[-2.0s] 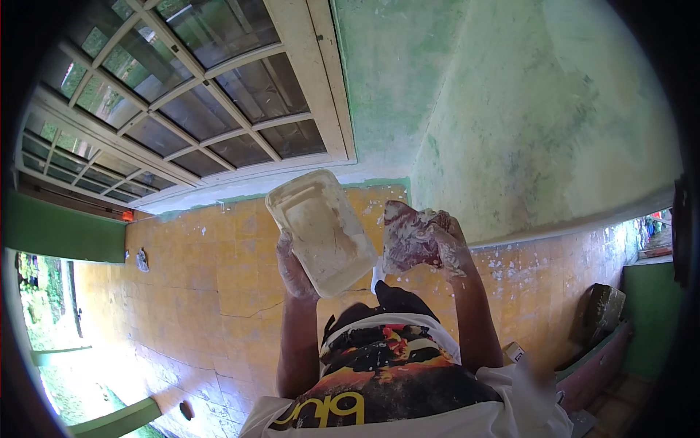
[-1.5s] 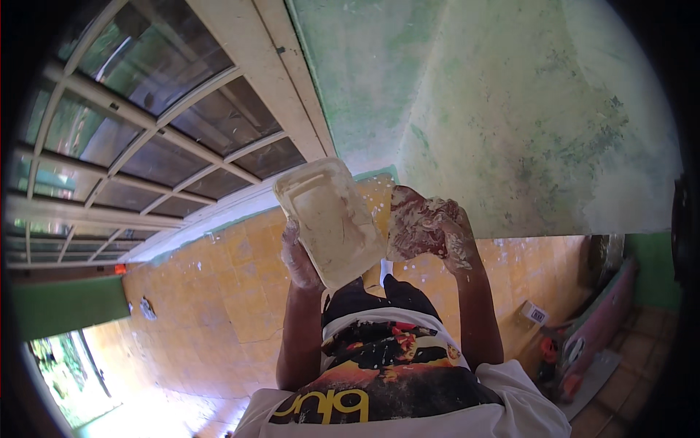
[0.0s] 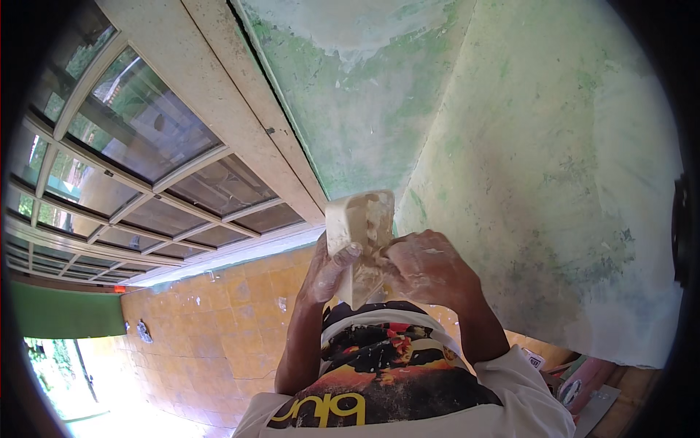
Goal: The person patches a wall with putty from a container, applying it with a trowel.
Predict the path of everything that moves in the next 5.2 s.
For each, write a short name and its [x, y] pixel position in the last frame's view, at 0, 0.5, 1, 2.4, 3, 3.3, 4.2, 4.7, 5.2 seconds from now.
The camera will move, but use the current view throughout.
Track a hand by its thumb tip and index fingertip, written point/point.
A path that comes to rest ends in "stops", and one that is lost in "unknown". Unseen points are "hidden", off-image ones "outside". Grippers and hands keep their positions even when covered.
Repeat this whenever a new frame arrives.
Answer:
rectangular plastic putty container: [360, 235] [351, 216] [327, 221] [272, 200] [257, 206] [261, 206] [274, 190] [267, 190] [266, 192]
putty-covered red trowel: [383, 269] [383, 271] [385, 194] [292, 65] [279, 64] [313, 48] [280, 52] [271, 52] [288, 22]
left hand: [353, 247]/[351, 217] [333, 229]/[340, 201] [296, 220]/[322, 205] [245, 194]/[277, 186] [230, 200]/[262, 192] [234, 199]/[265, 192] [245, 186]/[273, 178] [239, 186]/[268, 177] [238, 188]/[267, 179]
right hand: [389, 271]/[390, 257] [391, 261]/[378, 242] [395, 196]/[390, 176] [289, 87]/[294, 62] [269, 91]/[274, 65] [302, 74]/[305, 49] [277, 81]/[274, 46] [265, 87]/[268, 57] [283, 53]/[285, 21]

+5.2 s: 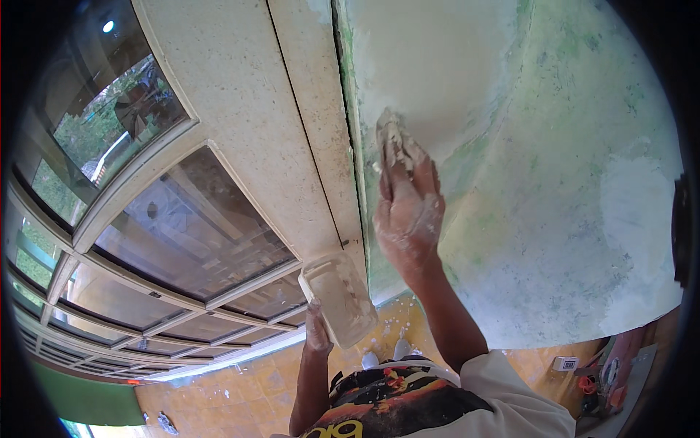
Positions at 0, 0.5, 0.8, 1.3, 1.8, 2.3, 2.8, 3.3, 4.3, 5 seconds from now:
rectangular plastic putty container: [339, 298] [342, 297] [338, 297] [334, 298] [333, 300] [336, 307] [334, 310] [333, 310] [340, 310] [343, 312]
putty-covered red trowel: [392, 145] [393, 144] [386, 175] [419, 158] [355, 171] [393, 192] [392, 179] [365, 176] [383, 140] [353, 190]
right hand: [387, 178]/[392, 144] [386, 182]/[389, 157] [384, 179]/[385, 173] [429, 151]/[429, 146] [372, 202]/[373, 183] [393, 205]/[392, 194] [401, 187]/[398, 178] [376, 202]/[377, 189] [384, 179]/[383, 152] [371, 217]/[365, 192]

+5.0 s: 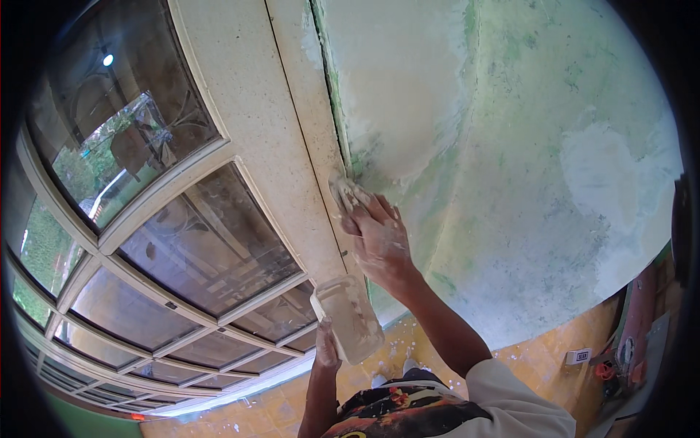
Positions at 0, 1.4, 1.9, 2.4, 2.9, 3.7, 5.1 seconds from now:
rectangular plastic putty container: [348, 319] [344, 327] [343, 326] [340, 315] [371, 309] [374, 309] [344, 321]
putty-covered red trowel: [347, 200] [364, 326] [364, 347] [404, 322] [448, 281] [426, 233] [379, 187]
left hand: [324, 318]/[343, 303] [347, 345]/[341, 314] [343, 341]/[343, 314] [322, 320]/[332, 302] [344, 312]/[357, 296] [349, 314]/[359, 297] [318, 328]/[333, 307]
right hand: [364, 222]/[357, 202] [383, 331]/[379, 319] [377, 353]/[369, 334] [410, 317]/[405, 312] [456, 282]/[453, 274] [438, 240]/[430, 228] [376, 215]/[380, 200]

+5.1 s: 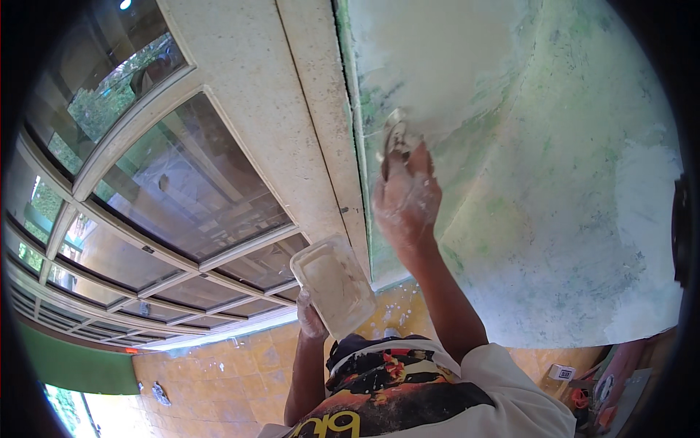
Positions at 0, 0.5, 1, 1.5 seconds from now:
rectangular plastic putty container: [332, 286] [321, 290] [333, 298] [419, 335]
putty-covered red trowel: [396, 140] [354, 287] [409, 330] [506, 409]
left hand: [302, 290]/[324, 267] [290, 295]/[316, 273] [299, 292]/[333, 280] [399, 333]/[420, 322]
right hand: [387, 173]/[395, 156] [363, 278]/[365, 264] [420, 327]/[422, 317] [514, 413]/[511, 412]

